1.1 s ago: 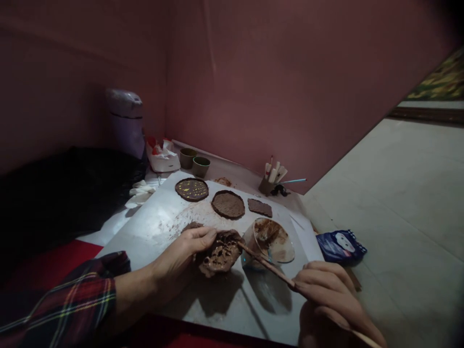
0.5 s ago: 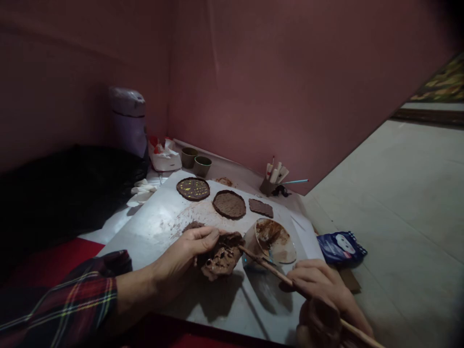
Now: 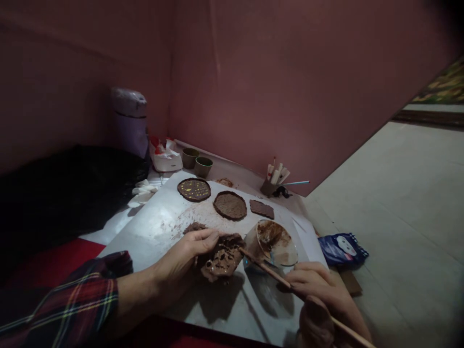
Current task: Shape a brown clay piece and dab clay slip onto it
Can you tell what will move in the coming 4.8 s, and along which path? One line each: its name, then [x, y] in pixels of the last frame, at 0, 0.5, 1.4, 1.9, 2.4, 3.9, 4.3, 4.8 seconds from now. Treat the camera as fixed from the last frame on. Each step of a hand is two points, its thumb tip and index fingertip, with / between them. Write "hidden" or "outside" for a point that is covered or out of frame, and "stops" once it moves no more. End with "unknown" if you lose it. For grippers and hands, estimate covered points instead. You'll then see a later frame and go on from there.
long wooden brush: [289, 285] [301, 286] [323, 289] [308, 281] hidden [309, 290] [325, 282] [343, 267]
left hand: [230, 235]/[237, 246] [228, 234]/[230, 246] [228, 235]/[238, 248] [227, 236]/[239, 249] [228, 236]/[232, 249] [230, 240]/[231, 257] [229, 238]/[233, 255] [223, 231]/[245, 256]

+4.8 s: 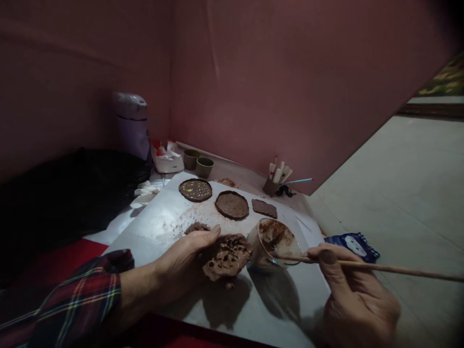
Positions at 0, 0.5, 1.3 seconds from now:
long wooden brush: [348, 264] [302, 282] [290, 285]
right hand: [321, 253]/[316, 252] [316, 292]/[305, 282] [296, 288]/[290, 288]

